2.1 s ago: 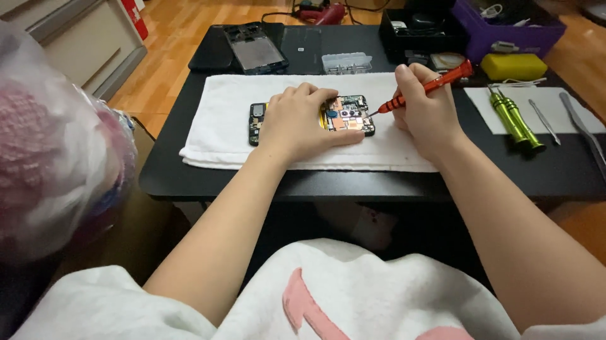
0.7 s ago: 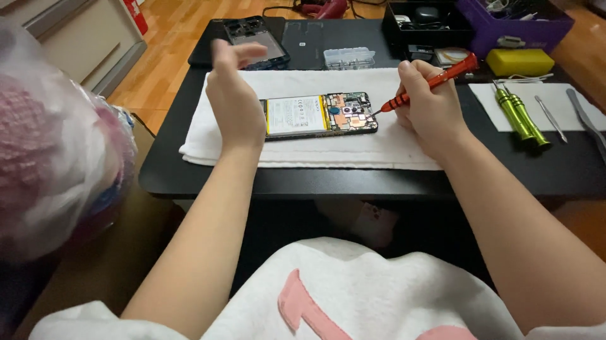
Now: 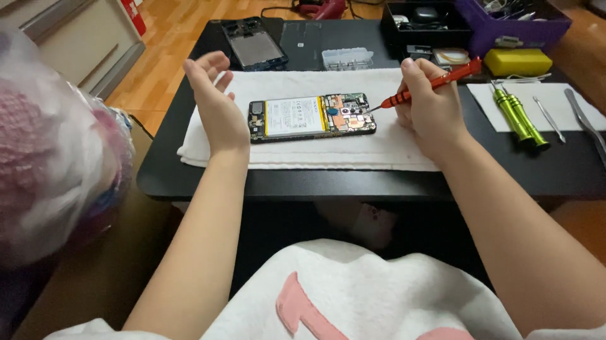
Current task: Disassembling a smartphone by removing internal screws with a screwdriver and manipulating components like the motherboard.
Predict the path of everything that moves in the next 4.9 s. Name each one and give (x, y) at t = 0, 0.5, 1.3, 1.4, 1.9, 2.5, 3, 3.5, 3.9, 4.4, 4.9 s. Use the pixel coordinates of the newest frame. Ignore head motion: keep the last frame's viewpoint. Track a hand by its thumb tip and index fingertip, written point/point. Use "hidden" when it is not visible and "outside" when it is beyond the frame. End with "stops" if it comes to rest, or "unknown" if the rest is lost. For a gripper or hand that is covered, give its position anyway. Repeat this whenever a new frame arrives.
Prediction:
red precision screwdriver: (431, 84) (431, 84) (410, 105) (408, 106) (396, 127) (388, 137) (391, 139) (388, 154) (387, 154) (396, 146) (399, 145)
left hand: (189, 67)/(227, 57) (195, 57)/(244, 53) (316, 103)/(322, 98) (316, 104)/(322, 97) (319, 109)/(338, 93) (325, 113)/(350, 108) (333, 112)/(349, 110) stops
right hand: (406, 61)/(416, 91) (419, 49)/(403, 87) (367, 98)/(382, 111) (369, 103)/(381, 111) (363, 112)/(369, 122) (356, 111)/(367, 123) (359, 117)/(370, 126) (354, 139)/(360, 133) (359, 136)/(362, 132) (361, 129)/(368, 123) (361, 129)/(370, 123)

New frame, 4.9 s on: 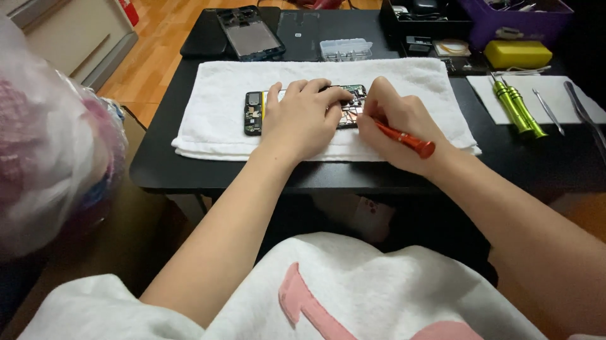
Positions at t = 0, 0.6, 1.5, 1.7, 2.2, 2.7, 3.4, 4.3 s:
red precision screwdriver: (398, 135) (389, 140) (396, 134) (397, 132) (410, 120) (414, 112) (418, 106) (417, 104)
right hand: (360, 118)/(369, 113) (355, 121)/(361, 117) (362, 116)/(367, 109) (363, 115)/(368, 108) (375, 110)/(379, 104) (378, 110)/(379, 103) (379, 104)/(377, 100) (379, 104)/(376, 101)

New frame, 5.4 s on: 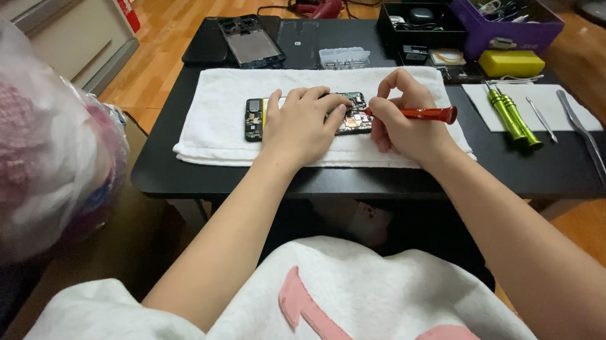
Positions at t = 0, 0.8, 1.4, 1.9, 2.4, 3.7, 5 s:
red precision screwdriver: (409, 113) (379, 116) (376, 118) (379, 115) (378, 117) (384, 113) (384, 115)
left hand: (344, 104)/(347, 104) (343, 105)/(346, 104) (345, 108)/(347, 103) (341, 109)/(341, 108) (344, 106)/(342, 106) (342, 105)/(335, 109) (345, 107)/(345, 101)
right hand: (372, 100)/(372, 102) (356, 111)/(357, 104) (361, 106)/(355, 103) (357, 100)/(355, 100) (356, 102)/(353, 98) (358, 102)/(355, 101) (360, 102)/(356, 103)

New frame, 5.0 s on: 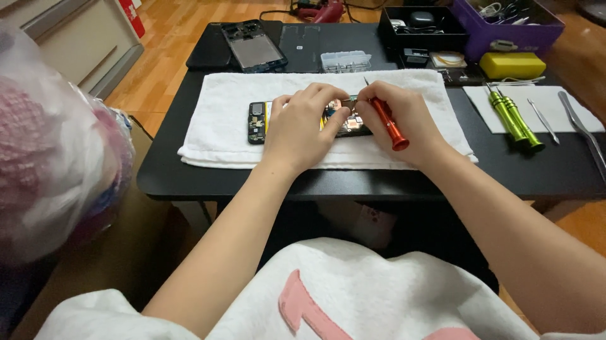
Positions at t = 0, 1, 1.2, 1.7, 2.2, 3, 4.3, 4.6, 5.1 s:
red precision screwdriver: (385, 118) (383, 99) (390, 84) (392, 74) (397, 70) (446, 51) (431, 67) (422, 121) (423, 122)
small phone camera module: (348, 102) (343, 101) (344, 103) (348, 98) (351, 97) (423, 60) hidden hidden hidden
left hand: (346, 110)/(347, 105) (344, 106)/(341, 103) (346, 106)/(341, 103) (350, 100)/(348, 95) (347, 99)/(349, 95) (335, 102)/(336, 97) (342, 113)/(345, 104) stops
right hand: (361, 105)/(358, 106) (348, 95)/(351, 108) (354, 98)/(350, 107) (357, 66)/(355, 88) (355, 94)/(360, 84) (427, 56)/(444, 48) (418, 57)/(384, 88) (377, 110)/(381, 103) (383, 119)/(385, 118)

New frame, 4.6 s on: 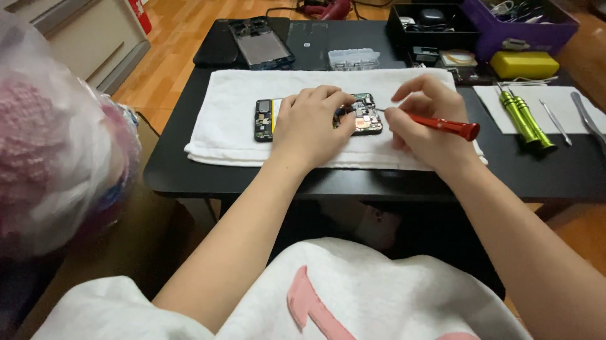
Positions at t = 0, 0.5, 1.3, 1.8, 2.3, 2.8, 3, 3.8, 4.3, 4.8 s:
red precision screwdriver: (431, 122) (432, 123) (427, 128) (425, 133) (433, 114) (393, 103) (390, 104) (395, 103) (403, 98) (473, 52)
right hand: (386, 110)/(390, 102) (391, 119)/(393, 118) (390, 120)/(392, 121) (388, 119)/(390, 120) (401, 86)/(396, 109) (367, 110)/(382, 97) (366, 112)/(382, 97) (378, 110)/(391, 98) (381, 113)/(389, 99) (431, 75)/(456, 57)

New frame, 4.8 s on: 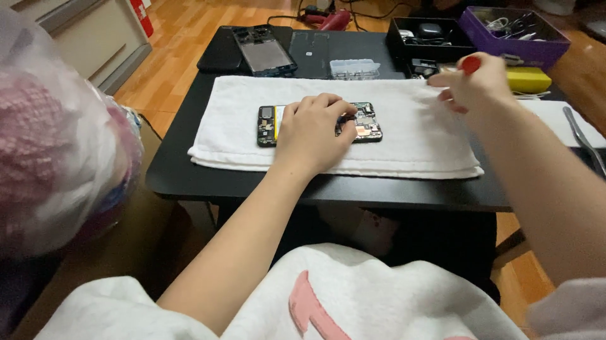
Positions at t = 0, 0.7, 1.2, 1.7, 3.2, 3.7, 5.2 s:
red precision screwdriver: (471, 65) (456, 52) (454, 54) (473, 57) (467, 74) (421, 116) (452, 91)
left hand: (352, 123)/(354, 115) (351, 123)/(353, 114) (351, 123)/(355, 114) (353, 122)/(355, 114) (353, 121)/(355, 112) (353, 118)/(353, 109) (375, 146)/(359, 84)
right hand: (430, 86)/(454, 69) (436, 78)/(455, 56) (437, 76)/(451, 63) (450, 71)/(466, 58) (463, 64)/(465, 67) (393, 77)/(384, 104) (443, 55)/(419, 97)

